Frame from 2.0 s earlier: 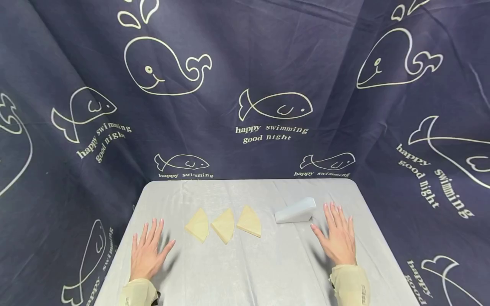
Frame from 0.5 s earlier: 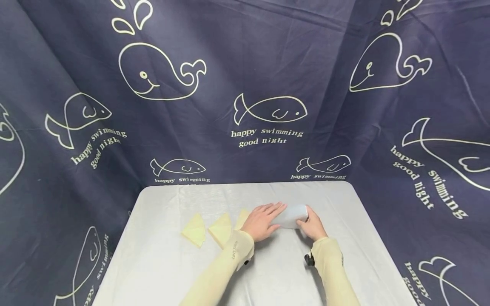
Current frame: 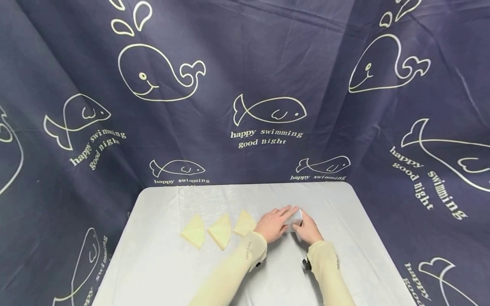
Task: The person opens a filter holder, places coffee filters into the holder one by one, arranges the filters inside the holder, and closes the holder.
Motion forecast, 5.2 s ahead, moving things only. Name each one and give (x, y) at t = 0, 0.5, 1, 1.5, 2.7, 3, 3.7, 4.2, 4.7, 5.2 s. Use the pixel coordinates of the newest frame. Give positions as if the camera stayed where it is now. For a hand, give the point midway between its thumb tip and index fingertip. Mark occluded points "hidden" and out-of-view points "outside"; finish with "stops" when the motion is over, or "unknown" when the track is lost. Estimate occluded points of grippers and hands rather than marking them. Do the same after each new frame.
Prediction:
white filter holder with clear lid: (292, 219) (292, 220) (287, 220) (285, 221) stops
left hand: (298, 217) (298, 216) (291, 212) (282, 211) (256, 214) (252, 216) (251, 216) (241, 214) (209, 215) (192, 225)

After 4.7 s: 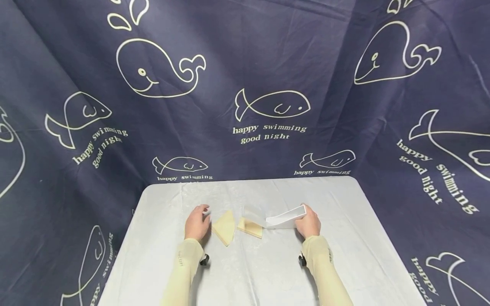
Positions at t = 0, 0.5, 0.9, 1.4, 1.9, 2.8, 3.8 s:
brown paper coffee filter: (199, 227) (200, 227) (200, 227) (199, 226) (197, 224) (206, 205) (222, 202)
left hand: (213, 212) (196, 222) (195, 225) (195, 228) (191, 222) (201, 204) (216, 202)

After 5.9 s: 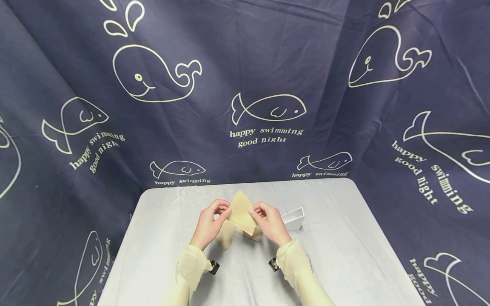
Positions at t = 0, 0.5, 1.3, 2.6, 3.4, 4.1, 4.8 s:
brown paper coffee filter: (241, 212) (248, 212) (247, 214) (246, 222) (248, 216) (250, 223) (252, 220)
left hand: (234, 209) (237, 208) (240, 212) (246, 213) (244, 210) (253, 216) (252, 214)
right hand: (254, 213) (261, 213) (263, 211) (262, 221) (266, 218) stops

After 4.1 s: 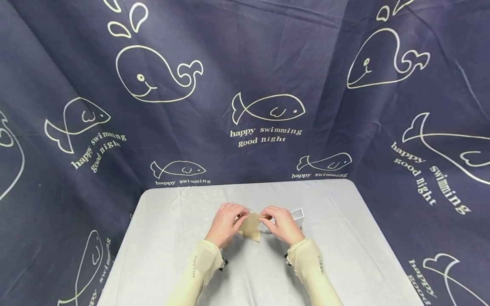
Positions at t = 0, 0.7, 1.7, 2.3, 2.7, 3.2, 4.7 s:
white filter holder with clear lid: (296, 218) (296, 218) (286, 221) (288, 222) (290, 222) (292, 222) (284, 222)
brown paper coffee filter: (250, 223) (252, 220) (265, 212) (284, 213) (291, 216) (291, 216) (286, 219)
left hand: (253, 216) (252, 214) (266, 208) (285, 210) (291, 216) (290, 221) (231, 214)
right hand: (265, 221) (266, 221) (310, 202) (307, 206) stops

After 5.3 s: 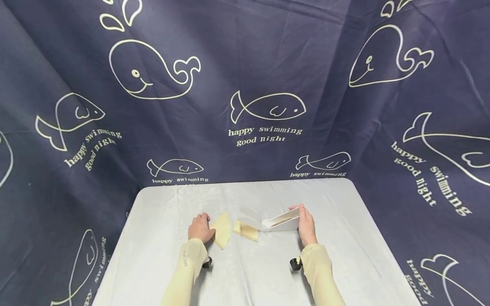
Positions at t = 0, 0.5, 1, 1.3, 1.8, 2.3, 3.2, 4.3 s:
brown paper coffee filter: (221, 230) (220, 230) (221, 230) (219, 226) (221, 210) (227, 208) (237, 210) (239, 220)
left hand: (215, 226) (216, 229) (217, 229) (214, 222) (215, 207) (221, 206) (231, 209) (236, 215)
right hand: (302, 207) (302, 207) (302, 207) (302, 206) (302, 207) (302, 206) (249, 212) (251, 217)

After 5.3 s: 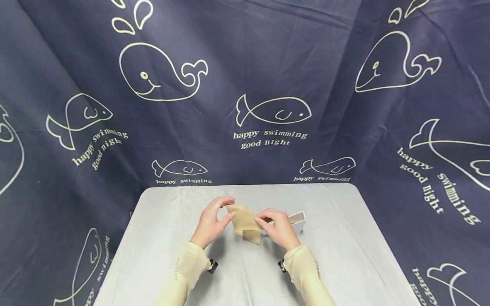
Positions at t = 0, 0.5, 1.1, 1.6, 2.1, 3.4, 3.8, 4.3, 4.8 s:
white filter holder with clear lid: (296, 223) (296, 223) (296, 223) (296, 223) (296, 223) (296, 223) (296, 223) (287, 225) (287, 224)
brown paper coffee filter: (243, 218) (245, 224) (246, 219) (250, 221) (248, 222) (248, 221) (249, 217) (263, 212) (281, 211)
left hand: (239, 208) (246, 216) (244, 214) (247, 212) (249, 216) (248, 216) (249, 214) (264, 208) (283, 208)
right hand: (259, 221) (258, 223) (261, 221) (265, 223) (262, 223) (261, 225) (299, 202) (309, 209) (307, 211)

